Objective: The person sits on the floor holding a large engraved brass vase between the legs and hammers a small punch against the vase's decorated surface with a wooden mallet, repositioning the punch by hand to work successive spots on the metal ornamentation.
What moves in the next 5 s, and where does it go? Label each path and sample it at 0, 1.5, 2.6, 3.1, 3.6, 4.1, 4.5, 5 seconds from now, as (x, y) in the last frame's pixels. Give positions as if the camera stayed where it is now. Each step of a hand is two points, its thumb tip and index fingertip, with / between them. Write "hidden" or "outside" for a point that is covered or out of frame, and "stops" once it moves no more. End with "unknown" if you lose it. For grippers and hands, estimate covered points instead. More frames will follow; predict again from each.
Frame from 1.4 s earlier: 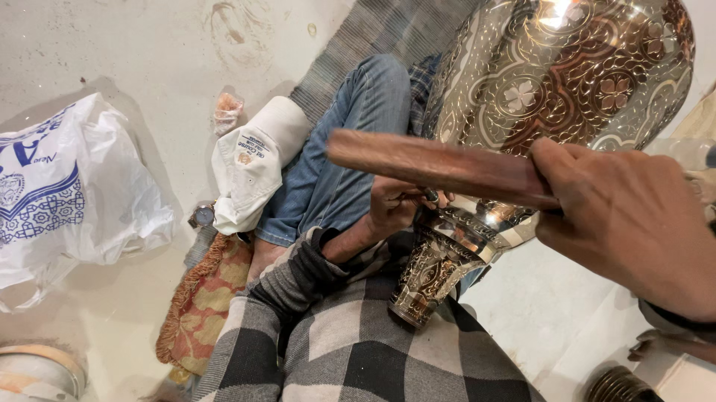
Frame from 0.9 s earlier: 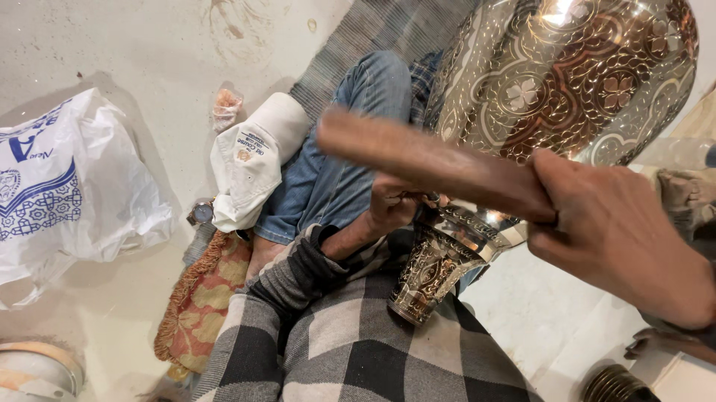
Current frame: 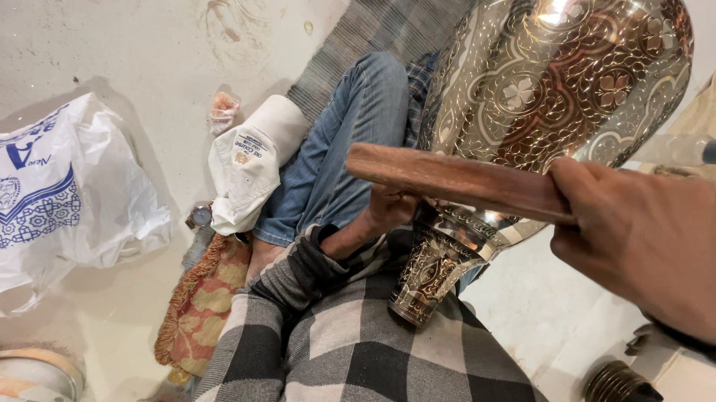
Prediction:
wooden mallet stick: (468, 184) (508, 256) (481, 263) (483, 261) (475, 270) (469, 243) (482, 271) (460, 247)
small dark metal punch: hidden (542, 218) (443, 241) (443, 238) (433, 242) (440, 238) (438, 239) (432, 238)
large engraved brass vase: (535, 112) (506, 137) (495, 132) stops
left hand: (425, 183)/(429, 161) (497, 234)/(538, 211) (438, 218)/(446, 235) (430, 219)/(447, 233) (422, 215)/(433, 234) (428, 216)/(441, 230) (429, 215)/(441, 232) (424, 217)/(437, 234)
right hand: (565, 231)/(575, 208) (441, 253)/(451, 256) (425, 253)/(433, 260) (425, 251)/(433, 257) (418, 246)/(425, 257) (418, 246)/(425, 254) (422, 247)/(428, 256) (420, 240)/(426, 250)

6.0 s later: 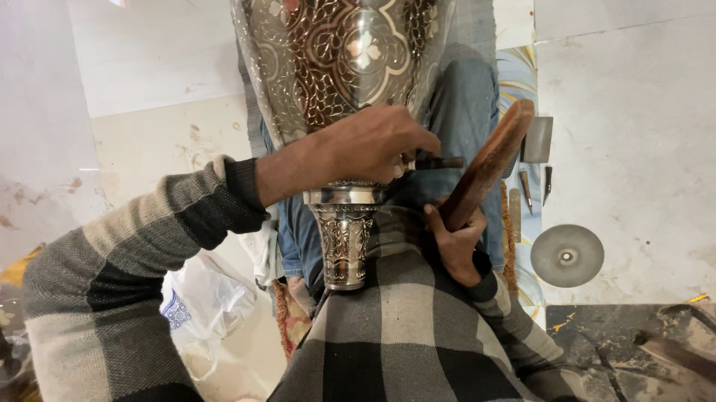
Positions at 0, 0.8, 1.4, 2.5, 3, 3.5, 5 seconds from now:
wooden mallet stick: (486, 168) (465, 168) (486, 204) (496, 177) (446, 172) (489, 180) (500, 175)
small dark metal punch: (436, 163) (421, 181) (417, 187) (414, 173) (407, 182) (407, 173) (421, 167)
left hand: (401, 156)/(436, 150) (387, 159)/(424, 166) (382, 169)/(422, 176) (384, 155)/(422, 163) (376, 157)/(405, 172) (386, 165)/(401, 166) (386, 144)/(420, 156)
right hand: (425, 200)/(436, 201) (418, 200)/(433, 197) (422, 196)/(441, 194) (424, 193)/(436, 193) (420, 187)/(433, 181) (429, 192)/(442, 190) (432, 190)/(447, 189)

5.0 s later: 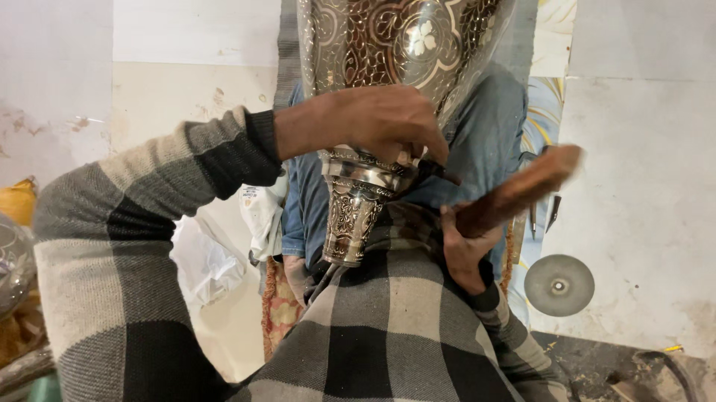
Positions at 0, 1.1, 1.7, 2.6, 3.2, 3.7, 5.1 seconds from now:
wooden mallet stick: (515, 194) (574, 212) (533, 238) (567, 186) (582, 201) (519, 163) (566, 183)
small dark metal punch: (440, 172) (452, 161) (448, 177) (458, 160) (455, 171) (463, 150) (447, 155)
left hand: (411, 143)/(442, 161) (419, 136)/(452, 150) (426, 147)/(440, 165) (431, 142)/(448, 153) (438, 153)/(446, 161) (431, 131)/(458, 143) (417, 137)/(447, 145)
right hand: (445, 196)/(459, 199) (468, 194)/(487, 195) (462, 184)/(476, 189) (474, 189)/(490, 188) (483, 193)/(504, 198) (485, 199)/(498, 199) (482, 199)/(495, 199)

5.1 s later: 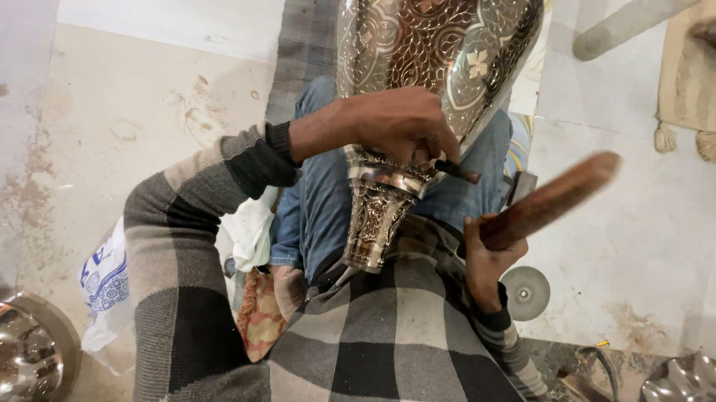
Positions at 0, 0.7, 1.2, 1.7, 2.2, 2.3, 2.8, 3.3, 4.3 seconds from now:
wooden mallet stick: (546, 203) (503, 217) (531, 189) (496, 222) (526, 205) (602, 232) (537, 239) (606, 265) (530, 236)
small dark metal punch: (455, 171) (451, 183) (459, 169) (454, 191) (464, 178) (466, 178) (460, 196) (472, 190) (442, 197)
left hand: (427, 152)/(457, 162) (430, 153)/(452, 172) (427, 149)/(434, 160) (434, 149)/(461, 176) (423, 155)/(460, 168) (411, 153)/(456, 163) (431, 165)/(446, 184) (424, 166)/(450, 174) (410, 176)/(443, 188)
right hand: (472, 214)/(484, 215) (467, 228)/(483, 226) (478, 221)/(489, 219) (479, 230)/(494, 226) (499, 230)/(510, 246) (498, 233)/(506, 238) (510, 239)/(524, 239) (495, 238)/(517, 241) (489, 238)/(503, 246)

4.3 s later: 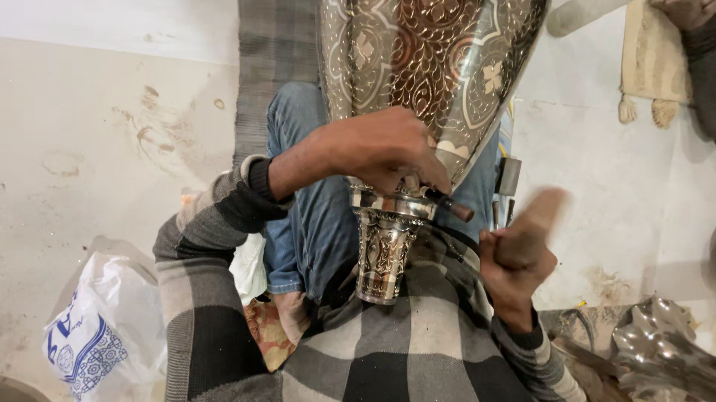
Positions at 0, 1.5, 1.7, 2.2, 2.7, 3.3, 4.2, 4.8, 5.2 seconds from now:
wooden mallet stick: (530, 229) (457, 205) (456, 193) (564, 271) (506, 203) (509, 183) (560, 239) (574, 239) (592, 215)
small dark metal punch: (449, 204) hidden hidden (429, 199) (415, 147) (423, 179) (445, 189) (435, 193) (432, 176)
left hand: (411, 183)/(449, 196) (394, 180)/(412, 183) (380, 164)/(413, 172) (388, 163)/(428, 187) (402, 165)/(417, 145) (384, 160)/(428, 164) (412, 167)/(439, 173) (401, 167)/(437, 178) (402, 169)/(422, 163)
right hand: (490, 233)/(505, 241) (483, 224)/(500, 212) (486, 225)/(500, 215) (498, 225)/(507, 230) (489, 221)/(507, 215) (479, 221)/(497, 217) (507, 209)/(523, 206) (526, 215)/(544, 210) (531, 212)/(542, 197)

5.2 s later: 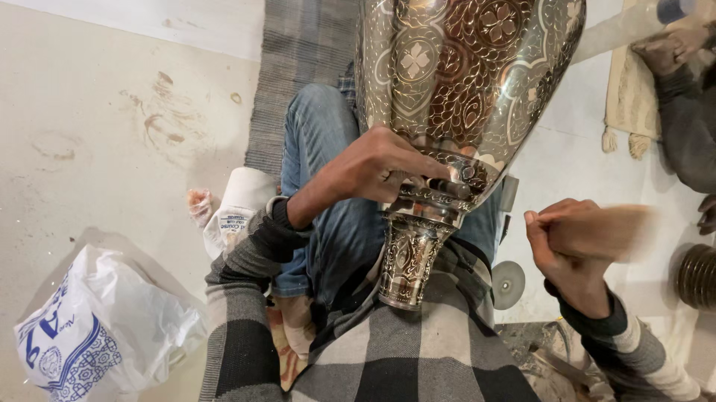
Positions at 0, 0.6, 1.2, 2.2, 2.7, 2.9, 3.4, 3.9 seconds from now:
wooden mallet stick: (595, 233) (569, 272) (609, 213) (609, 213) (591, 194) (595, 249) (540, 228) (523, 188)
small dark metal punch: (450, 188) (445, 210) (445, 184) (437, 192) (439, 185) (441, 209) (433, 195) hidden
left hand: (418, 179)/(442, 174) (403, 173)/(442, 194) (403, 173)/(436, 171) (403, 168)/(431, 176) (391, 170)/(432, 171) (399, 173)/(432, 185) (388, 173)/(429, 180) (390, 175)/(422, 168)
right hand: (537, 228)/(549, 215) (534, 233)/(550, 222) (556, 226)/(566, 211) (555, 210)/(573, 198) (570, 217)/(586, 204) (556, 220)/(573, 204) (566, 230)/(578, 213) (589, 209)/(595, 198)

